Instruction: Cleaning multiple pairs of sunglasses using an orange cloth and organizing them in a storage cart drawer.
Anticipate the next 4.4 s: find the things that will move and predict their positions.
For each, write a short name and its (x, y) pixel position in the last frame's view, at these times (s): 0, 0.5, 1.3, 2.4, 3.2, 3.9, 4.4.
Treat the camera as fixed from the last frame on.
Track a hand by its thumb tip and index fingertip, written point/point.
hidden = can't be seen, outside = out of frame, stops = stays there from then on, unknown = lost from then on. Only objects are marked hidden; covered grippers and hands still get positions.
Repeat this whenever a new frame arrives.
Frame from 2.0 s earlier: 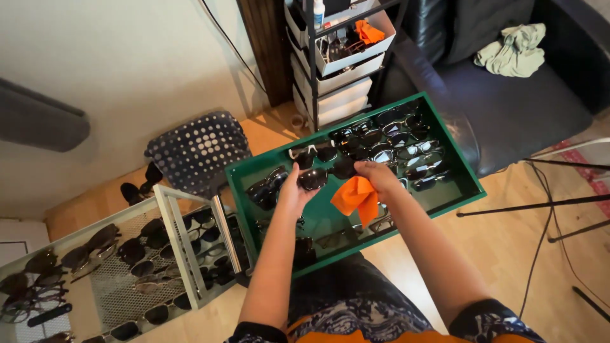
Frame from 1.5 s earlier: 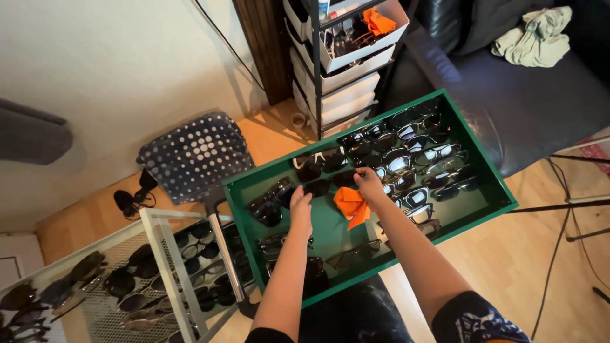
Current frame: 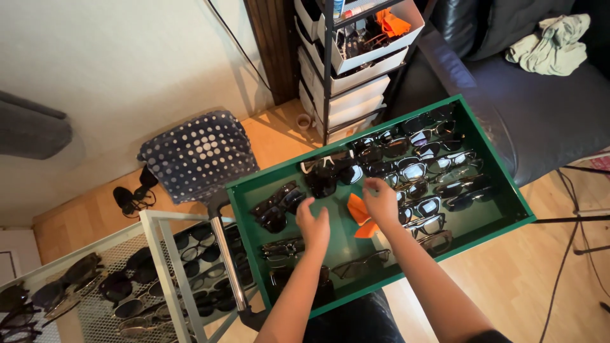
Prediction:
orange cleaning cloth: (361, 215) (392, 264) (388, 265) (472, 223) (438, 188) (460, 220) (426, 190)
thin wire-frame glasses: (361, 264) (359, 263) (362, 255) outside outside outside hidden
left hand: (323, 208)/(309, 198) (352, 273)/(343, 246) (342, 260)/(340, 261) (318, 244)/(304, 206) (376, 245)/(342, 204) (406, 262)/(384, 239) (414, 279)/(412, 282)
right hand: (365, 188)/(369, 177) (375, 255)/(365, 236) (378, 248)/(377, 245) (504, 163)/(475, 162) (476, 142)/(436, 133) (495, 166)/(454, 139) (500, 145)/(461, 130)

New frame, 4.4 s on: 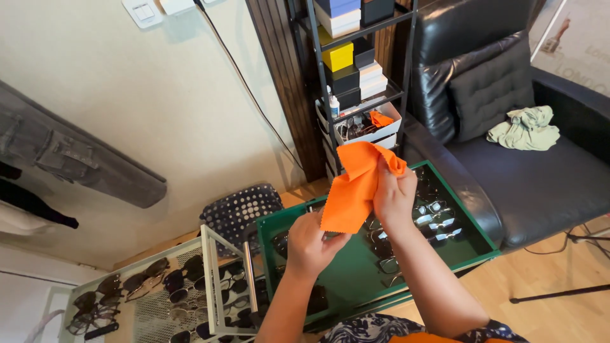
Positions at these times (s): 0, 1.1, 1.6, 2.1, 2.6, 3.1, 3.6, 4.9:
orange cleaning cloth: (356, 185) (345, 197) (368, 194) (349, 182) (344, 194) (343, 197) (337, 213) (348, 201)
thin wire-frame glasses: (329, 205) (328, 201) (334, 192) (331, 201) (333, 187) (325, 191) (326, 179) (295, 165)
left hand: (349, 227)/(338, 216) (332, 221)/(319, 199) (325, 222)/(308, 200) (333, 220)/(319, 201) (330, 216)/(308, 196) (322, 218)/(305, 195) (341, 209)/(315, 184) (289, 171)/(300, 167)
right hand: (382, 160)/(367, 156) (354, 180)/(349, 166) (367, 192)/(348, 177) (364, 161)/(361, 153) (353, 179)/(350, 162) (344, 188)/(340, 168) (339, 221)/(327, 211) (355, 192)/(341, 189)

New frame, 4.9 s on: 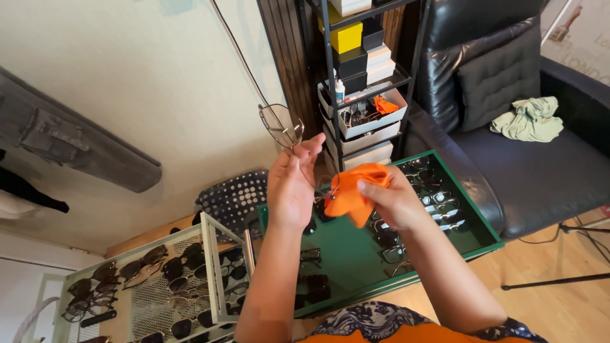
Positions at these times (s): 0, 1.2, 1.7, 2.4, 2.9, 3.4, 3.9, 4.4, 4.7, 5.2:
orange cleaning cloth: (355, 191) (355, 199) (367, 196) (410, 183) (377, 209) (364, 206) (381, 196) (383, 208) (381, 233) (386, 250)
thin wire-frame glasses: (300, 152) (331, 147) (327, 154) (364, 180) (355, 175) (337, 168) (348, 164) (347, 181) (346, 206) (348, 224)
left hand: (294, 158)/(306, 155) (328, 169)/(340, 173) (328, 172)/(335, 175) (354, 195)/(355, 199) (343, 187)/(339, 189) (330, 178)/(332, 181) (336, 175)/(332, 176) (311, 185)/(318, 187) (324, 214)/(325, 214) (329, 232)/(326, 229)
right hand: (363, 182)/(347, 179) (342, 184)/(344, 171) (355, 180)/(357, 175) (394, 161)/(388, 156) (362, 185)/(351, 177) (356, 197)/(338, 161) (363, 154)/(353, 147) (376, 164)/(371, 167) (372, 196)/(370, 197) (369, 215)/(369, 215)

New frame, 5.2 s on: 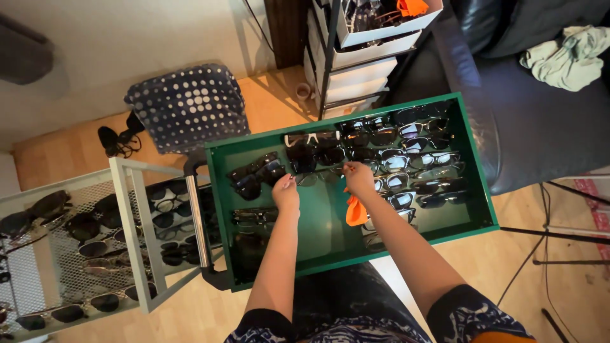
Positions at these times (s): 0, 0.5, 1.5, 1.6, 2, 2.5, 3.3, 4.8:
orange cleaning cloth: (356, 210) (352, 211) (300, 201) (297, 203) (301, 202) (293, 188) (363, 159) (415, 167)
brown-tinted sunglasses: (254, 169) (254, 169) (255, 173) (255, 172) (262, 173) (265, 173) (312, 131) (475, 33)
left hand: (293, 178)/(290, 172) (300, 173)/(292, 170) (240, 183)/(230, 176) (239, 181)/(228, 173) (244, 178)/(234, 173) (245, 179)/(240, 176) (254, 126)/(282, 127) (446, 124)/(420, 79)
right hand: (344, 167)/(344, 166) (343, 165)/(345, 160) (272, 166)/(273, 156) (270, 165)/(273, 155) (278, 164)/(286, 155) (280, 161)/(284, 147) (383, 104)/(361, 96) (447, 147)/(441, 121)

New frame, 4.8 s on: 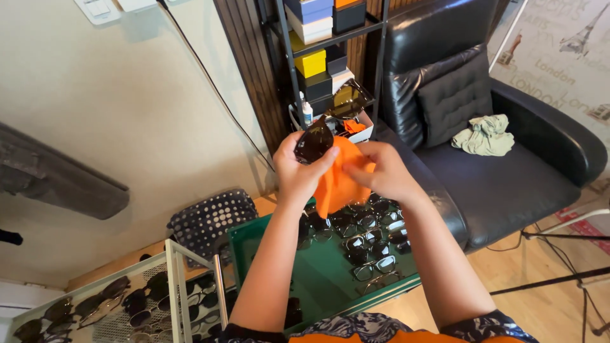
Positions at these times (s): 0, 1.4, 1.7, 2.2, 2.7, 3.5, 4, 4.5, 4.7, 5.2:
orange cleaning cloth: (341, 177) (370, 152) (372, 157) (374, 168) (381, 172) (376, 168) (359, 171) (352, 177) (350, 183) (351, 184)
brown-tinted sunglasses: (332, 120) (332, 178) (335, 176) (327, 176) (332, 175) (326, 162) (341, 134) (326, 144) stops
left hand: (335, 149)/(322, 137) (346, 195)/(323, 168) (338, 190)/(326, 171) (331, 193)/(318, 173) (332, 193)/(318, 175) (335, 182)/(315, 167) (334, 187)/(340, 146) (294, 177)/(344, 157) (281, 180)/(339, 152) (278, 182)/(337, 150)
right hand: (349, 163)/(345, 155) (370, 146)/(367, 139) (372, 143)/(362, 133) (352, 171)/(348, 152) (344, 174)/(338, 145) (360, 163)/(357, 153) (352, 163)/(352, 148) (341, 167)/(339, 158) (338, 172)/(336, 162) (338, 176)/(336, 158)

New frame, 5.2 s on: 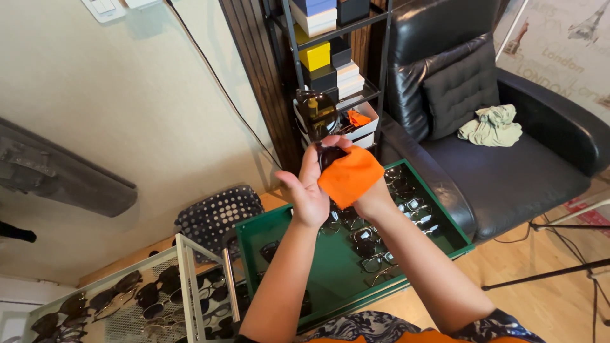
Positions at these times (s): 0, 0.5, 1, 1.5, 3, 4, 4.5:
orange cleaning cloth: (351, 176) (350, 168) (353, 167) (348, 168) (371, 179) (363, 166) (387, 152)
brown-tinted sunglasses: (322, 136) (324, 138) (313, 140) (314, 137) (309, 144) (333, 153) (341, 178)
left hand: (275, 176)/(335, 142) (295, 190)/(339, 141) (302, 151)/(326, 147) (312, 156)/(325, 159) (292, 156)/(305, 164) (321, 175)/(333, 186) (326, 186)/(330, 186)
right hand: (337, 169)/(335, 150) (339, 162)/(341, 154) (349, 155)/(342, 149) (335, 160)/(336, 147) (359, 171)/(354, 167) (350, 158)/(343, 157) (367, 144)/(367, 161)

